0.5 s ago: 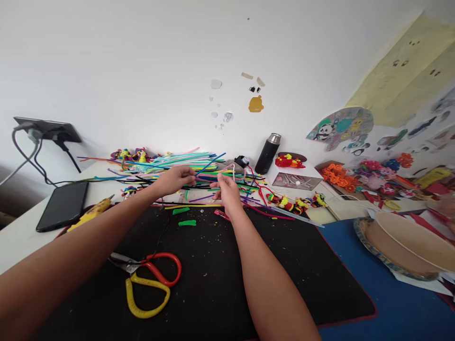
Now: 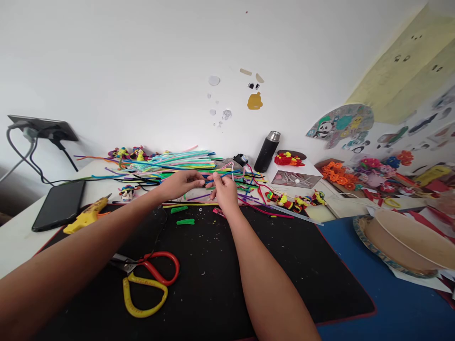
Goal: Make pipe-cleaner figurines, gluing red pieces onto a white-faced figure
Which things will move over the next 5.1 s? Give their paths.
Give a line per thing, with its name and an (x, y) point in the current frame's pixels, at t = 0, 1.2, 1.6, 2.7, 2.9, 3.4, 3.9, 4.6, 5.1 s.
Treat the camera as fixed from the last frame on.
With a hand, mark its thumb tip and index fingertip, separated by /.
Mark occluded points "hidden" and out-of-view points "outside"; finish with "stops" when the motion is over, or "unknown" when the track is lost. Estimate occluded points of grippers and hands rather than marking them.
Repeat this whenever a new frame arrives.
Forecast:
blue pipe cleaner: (211, 174) (208, 174) (200, 169) (184, 203) (183, 208) (177, 215) (167, 222) (163, 220) (169, 215)
left hand: (206, 182)/(202, 184) (185, 176)/(180, 180) (148, 153)/(149, 156) (190, 184)/(181, 194) (189, 182)/(184, 195) (185, 180)/(183, 188) (183, 180)/(186, 188) (182, 167)/(173, 189) (175, 163)/(170, 188)
right hand: (212, 168)/(208, 179) (230, 162)/(221, 176) (234, 163)/(226, 175) (189, 178)/(188, 199) (188, 179)/(189, 201) (180, 184)/(185, 208) (170, 191)/(180, 215) (165, 196)/(171, 216) (168, 194)/(173, 210)

